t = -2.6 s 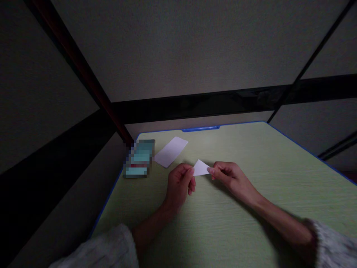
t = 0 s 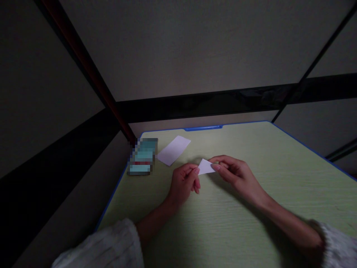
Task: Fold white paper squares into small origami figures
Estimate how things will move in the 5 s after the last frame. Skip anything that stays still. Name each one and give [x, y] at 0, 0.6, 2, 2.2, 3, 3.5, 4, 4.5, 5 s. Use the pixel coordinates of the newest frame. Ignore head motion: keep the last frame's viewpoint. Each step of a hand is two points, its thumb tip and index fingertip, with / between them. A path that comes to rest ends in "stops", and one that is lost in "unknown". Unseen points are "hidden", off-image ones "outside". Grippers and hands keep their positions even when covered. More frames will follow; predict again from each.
creased white paper square: [205, 167] [206, 178] [211, 181] [210, 181] [210, 186] [210, 186] [208, 184] [205, 172] [204, 172]
left hand: [201, 169]/[202, 173] [204, 174]/[203, 183] [204, 174]/[208, 173] [205, 174]/[209, 173] [204, 179]/[208, 176] [205, 180]/[207, 177] [209, 177]/[205, 177] [202, 169]/[198, 177] [200, 168]/[195, 176]
right hand: [213, 166]/[209, 166] [211, 170]/[208, 165] [211, 172]/[220, 181] [210, 172]/[218, 181] [209, 174]/[215, 184] [210, 175]/[215, 184] [208, 174]/[215, 184] [215, 160]/[213, 169] [210, 171]/[214, 178]

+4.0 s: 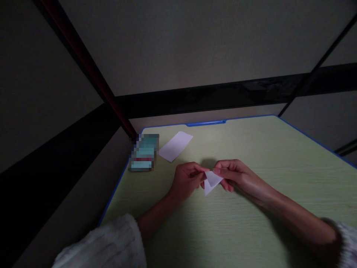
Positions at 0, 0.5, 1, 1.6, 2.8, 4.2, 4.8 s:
creased white paper square: [211, 180] [208, 169] [207, 168] [211, 166] [206, 159] [218, 168] [212, 172]
left hand: [212, 174]/[209, 174] [205, 165]/[201, 173] [203, 164]/[198, 172] [190, 153]/[198, 160] [196, 157]/[196, 160] [211, 172]/[208, 164] [210, 170]/[207, 162]
right hand: [211, 170]/[219, 181] [219, 156]/[217, 165] [213, 167]/[218, 175] [216, 168]/[221, 173] [215, 165]/[225, 172] [218, 165]/[217, 166] [214, 169]/[214, 168]

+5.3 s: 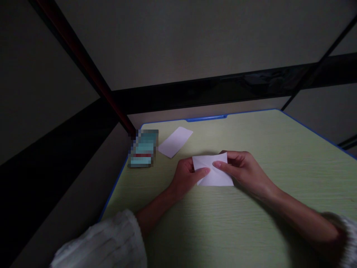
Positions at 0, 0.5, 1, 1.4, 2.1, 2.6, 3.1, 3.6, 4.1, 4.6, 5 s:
creased white paper square: [213, 170] [211, 172] [214, 174] [217, 162] [207, 153] [210, 159] [211, 159] [210, 160] [209, 159] [212, 160] [212, 161]
left hand: [211, 170]/[210, 168] [209, 170]/[207, 173] [208, 174]/[209, 167] [200, 165]/[203, 151] [199, 159]/[200, 163] [204, 161]/[203, 159] [200, 158]/[198, 159] [200, 157]/[197, 159] [199, 158]/[197, 159] [202, 161]/[190, 152] [203, 161]/[194, 152]
right hand: [212, 167]/[214, 168] [211, 175]/[213, 169] [217, 173]/[217, 170] [222, 162]/[228, 159] [224, 151]/[224, 145] [218, 156]/[222, 158] [219, 156]/[225, 158] [219, 156]/[225, 159] [218, 155]/[225, 159] [221, 154]/[243, 156] [220, 156]/[241, 158]

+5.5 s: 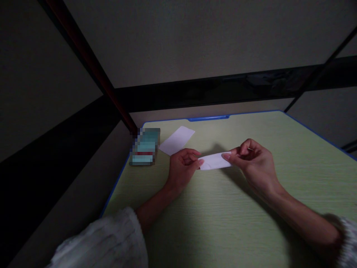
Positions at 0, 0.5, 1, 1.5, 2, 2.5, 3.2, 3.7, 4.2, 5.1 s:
creased white paper square: [214, 161] [217, 172] [216, 162] [210, 154] [205, 150] [199, 148] [201, 150] [204, 152] [215, 156] [211, 169]
left hand: [205, 161]/[201, 156] [212, 180]/[210, 182] [215, 173]/[212, 175] [213, 165]/[211, 168] [210, 162]/[206, 163] [208, 161]/[203, 162] [211, 162]/[208, 161] [210, 163]/[208, 166] [217, 168]/[216, 171] [207, 156]/[206, 169]
right hand: [223, 153]/[244, 155] [221, 161]/[233, 159] [219, 157]/[226, 146] [208, 172]/[215, 173] [210, 170]/[210, 162] [210, 169]/[206, 166] [211, 165]/[210, 170] [208, 164]/[213, 172] [214, 157]/[223, 172] [207, 171]/[211, 181]

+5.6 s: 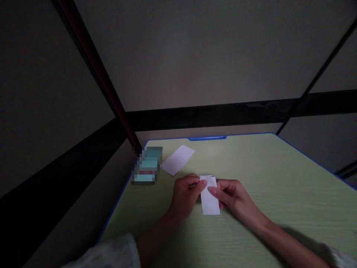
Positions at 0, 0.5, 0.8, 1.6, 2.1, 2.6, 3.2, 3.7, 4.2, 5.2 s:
creased white paper square: [209, 196] [210, 200] [211, 202] [208, 194] [208, 189] [211, 182] [216, 207] [247, 171] [213, 196] [214, 190]
left hand: [207, 181]/[202, 196] [210, 185]/[205, 199] [211, 186]/[207, 199] [204, 180]/[200, 198] [202, 180]/[201, 197] [206, 182]/[204, 192] [212, 194]/[209, 205] [208, 199]/[210, 207] [209, 189]/[208, 200] [207, 187]/[205, 197]
right hand: [209, 188]/[218, 203] [210, 188]/[223, 198] [212, 188]/[224, 200] [209, 183]/[213, 196] [211, 181]/[215, 194] [217, 174]/[224, 188] [211, 185]/[216, 195] [248, 155]/[251, 163] [214, 186]/[212, 194] [217, 176]/[222, 190]

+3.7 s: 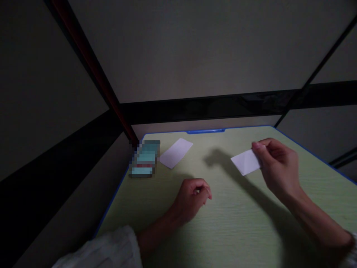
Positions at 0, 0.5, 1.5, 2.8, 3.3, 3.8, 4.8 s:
creased white paper square: [247, 162] [213, 187] [213, 182] [210, 173] [209, 175] [208, 176] [211, 179]
left hand: [207, 191]/[210, 199] [209, 180]/[207, 192] [207, 179]/[205, 189] [210, 179]/[212, 192] [202, 171]/[206, 192] [207, 180]/[204, 165] [218, 189]/[218, 175]
right hand: [250, 146]/[252, 154] [214, 178]/[211, 186] [217, 168]/[222, 181] [217, 168]/[223, 177] [215, 169]/[222, 180] [215, 170]/[225, 181] [214, 180]/[220, 183]

